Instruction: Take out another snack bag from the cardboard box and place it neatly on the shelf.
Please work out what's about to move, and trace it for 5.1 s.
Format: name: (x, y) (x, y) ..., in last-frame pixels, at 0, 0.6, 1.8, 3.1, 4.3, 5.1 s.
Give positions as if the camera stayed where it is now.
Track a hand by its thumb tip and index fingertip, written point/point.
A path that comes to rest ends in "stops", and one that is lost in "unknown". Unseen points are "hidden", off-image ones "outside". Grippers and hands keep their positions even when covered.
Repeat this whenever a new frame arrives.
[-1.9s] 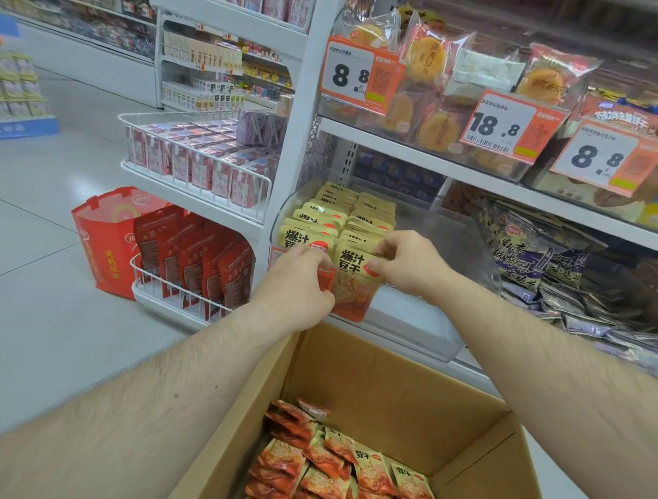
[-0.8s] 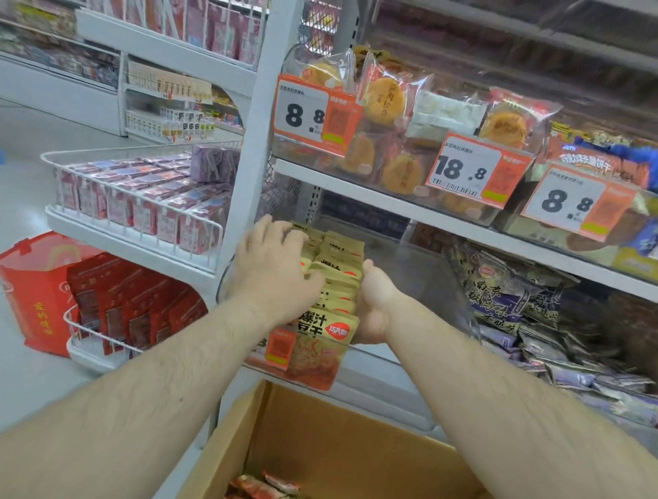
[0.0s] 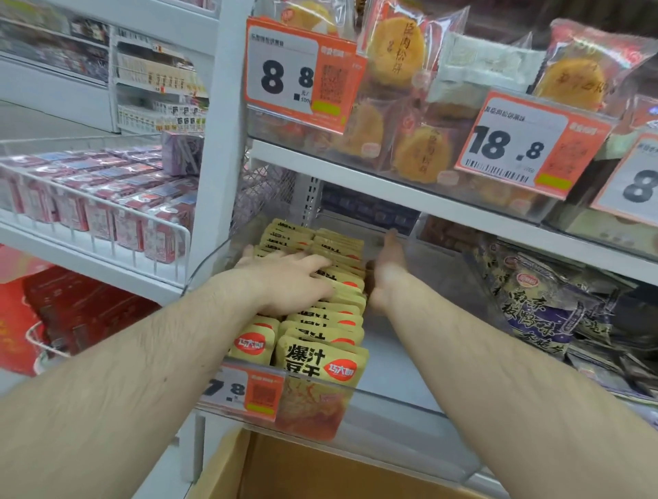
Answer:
yellow and orange dried tofu snack bag: hidden hidden hidden outside outside (467, 434)
left hand: (331, 281)/(335, 256) (331, 279)/(326, 255) outside outside (324, 493)/outside (374, 393)/(362, 369)
right hand: (386, 225)/(342, 258) (369, 264)/(312, 301) outside outside outside (475, 461)/(465, 450)

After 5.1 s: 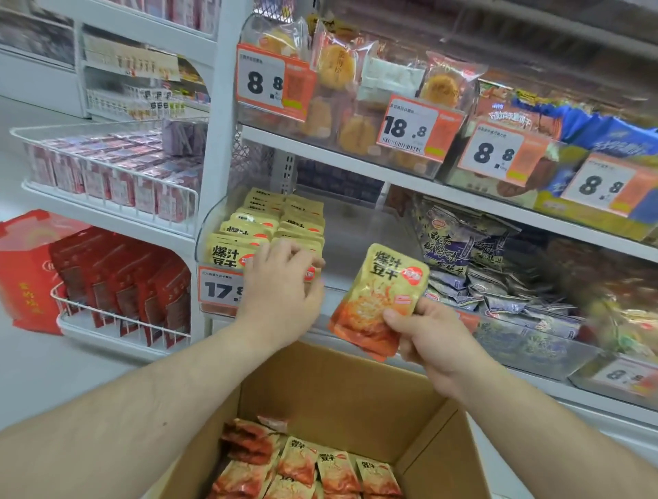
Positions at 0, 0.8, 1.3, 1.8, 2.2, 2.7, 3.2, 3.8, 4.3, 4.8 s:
yellow and orange dried tofu snack bag: (379, 300) (358, 239) (345, 234) (347, 232) (343, 231) (342, 232) (341, 237) stops
yellow and orange dried tofu snack bag: hidden hidden hidden hidden hidden hidden (377, 484) (325, 450) (278, 420) (238, 414)
left hand: (324, 275)/(318, 268) (325, 275)/(322, 265) (308, 300)/(312, 298) (309, 300)/(313, 297) (308, 299)/(313, 298) (312, 288)/(320, 279) (299, 410)/(306, 397) (292, 438)/(293, 433) (288, 416)/(283, 422) (242, 422)/(240, 392)
right hand: (384, 315)/(380, 311) (361, 243)/(362, 242) (337, 236)/(335, 240) (344, 235)/(349, 239) (346, 236)/(349, 244) (344, 239)/(346, 242) (323, 397)/(326, 402) (361, 471)/(354, 464) (299, 437)/(297, 430) (285, 434)/(295, 418)

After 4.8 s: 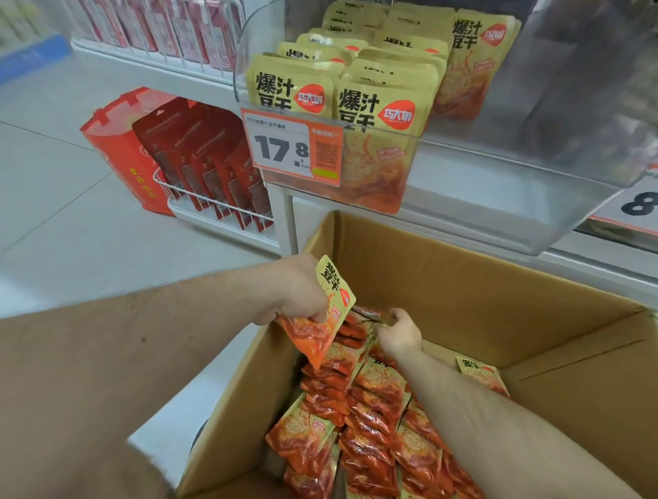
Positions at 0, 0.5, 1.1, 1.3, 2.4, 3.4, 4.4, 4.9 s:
yellow and orange dried tofu snack bag: (320, 311) (319, 310) (373, 361) (390, 334) hidden hidden hidden hidden
yellow and orange dried tofu snack bag: (370, 316) (402, 300) (405, 265) (430, 253) (475, 67) (470, 70) stops
yellow and orange dried tofu snack bag: hidden hidden hidden hidden hidden hidden (379, 360) (376, 317)
left hand: (327, 316)/(324, 283) (315, 303)/(323, 292) (406, 278)/(416, 243) (428, 265)/(433, 209) (378, 190)/(423, 140) (404, 222)/(427, 197) (367, 314)/(373, 310) (385, 325)/(380, 315)
right hand: (377, 324)/(389, 310) (413, 331)/(414, 338) (451, 356)/(447, 315) (442, 250)/(450, 232) (472, 53)/(469, 70) (488, 66)/(485, 80) (399, 361)/(396, 369) (435, 359)/(428, 326)

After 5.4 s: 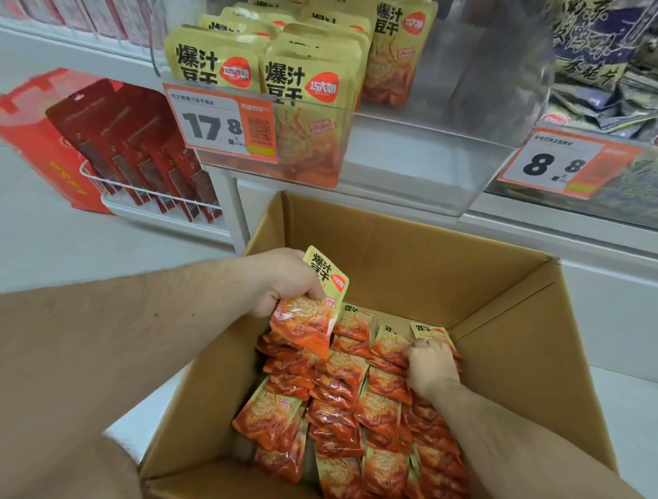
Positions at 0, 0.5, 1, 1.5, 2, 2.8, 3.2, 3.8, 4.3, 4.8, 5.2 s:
yellow and orange dried tofu snack bag: (433, 341) (381, 268) (336, 265) (369, 229) (451, 32) (404, 62) (402, 65) (398, 57) stops
yellow and orange dried tofu snack bag: hidden hidden hidden (430, 339) (430, 339) (430, 339) (430, 339) (430, 339) (430, 339) (429, 339) (398, 301)
left hand: (317, 298)/(326, 284) (296, 284)/(317, 279) (341, 253)/(356, 242) (372, 224)/(384, 171) (323, 148)/(359, 76) (320, 161)/(362, 94) (323, 159)/(364, 91) (331, 166)/(355, 98) (356, 285)/(376, 261) (355, 302)/(365, 295) (338, 292)/(327, 295)
right hand: (416, 364)/(405, 353) (402, 294)/(398, 288) (377, 334)/(371, 309) (387, 227)/(387, 201) (453, 17)/outside (402, 57)/(402, 58) (391, 70)/(378, 70) (404, 57)/(402, 55) (402, 255)/(392, 254) (444, 351)/(440, 346) (412, 303)/(415, 303)

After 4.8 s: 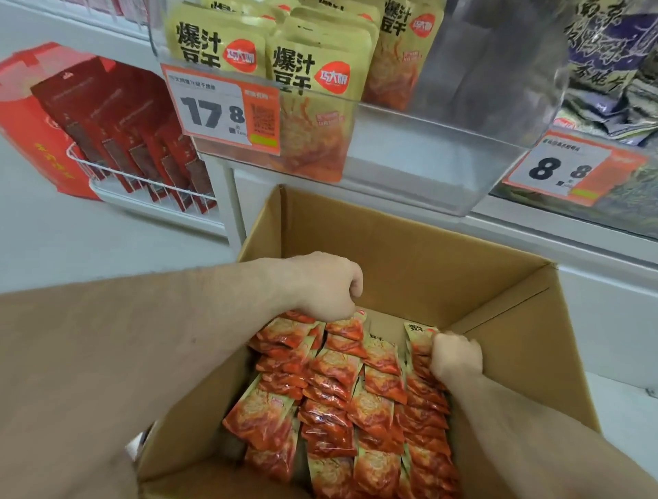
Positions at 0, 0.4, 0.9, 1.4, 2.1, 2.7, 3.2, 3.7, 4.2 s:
yellow and orange dried tofu snack bag: (423, 340) (394, 300) (285, 271) (280, 276) (309, 264) (356, 293) hidden hidden hidden
yellow and orange dried tofu snack bag: hidden hidden hidden hidden (366, 270) (375, 227) (480, 13) (411, 66) (406, 63)
left hand: (353, 301)/(363, 294) (336, 290)/(324, 292) (286, 268)/(289, 233) (281, 269)/(289, 237) (327, 238)/(341, 256) (375, 249)/(397, 197) (354, 131)/(378, 50) (336, 153)/(380, 80) (341, 154)/(384, 82)
right hand: (437, 352)/(433, 346) (408, 303)/(411, 303) (371, 292)/(370, 301) (362, 328)/(360, 339) (397, 323)/(379, 329) (386, 224)/(391, 223) (486, 3)/outside (396, 62)/(414, 68) (410, 67)/(400, 72)

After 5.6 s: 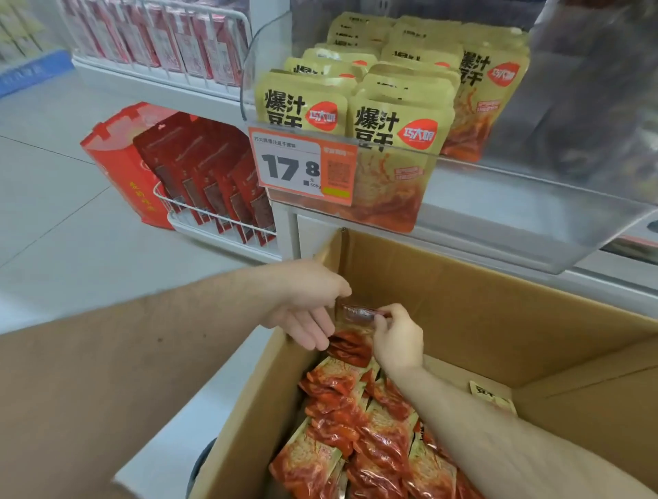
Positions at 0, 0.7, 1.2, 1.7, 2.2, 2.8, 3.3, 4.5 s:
yellow and orange dried tofu snack bag: (359, 314) (320, 292) (334, 293) (356, 322) hidden hidden hidden hidden
yellow and orange dried tofu snack bag: (351, 341) (353, 338) (378, 327) (410, 331) (459, 296) outside (493, 122) (501, 82)
left hand: (348, 287)/(330, 303) (320, 292)/(317, 268) (327, 297)/(331, 276) (385, 266)/(407, 307) (453, 298)/(471, 238) (485, 201)/(483, 87) (395, 219)/(450, 114) (397, 297)/(417, 294)
right hand: (382, 314)/(378, 314) (367, 343)/(368, 327) (391, 329)/(392, 330) (453, 404)/(440, 357) (488, 313)/(552, 239) (631, 106)/outside (471, 119)/(508, 106) (454, 165)/(444, 158)

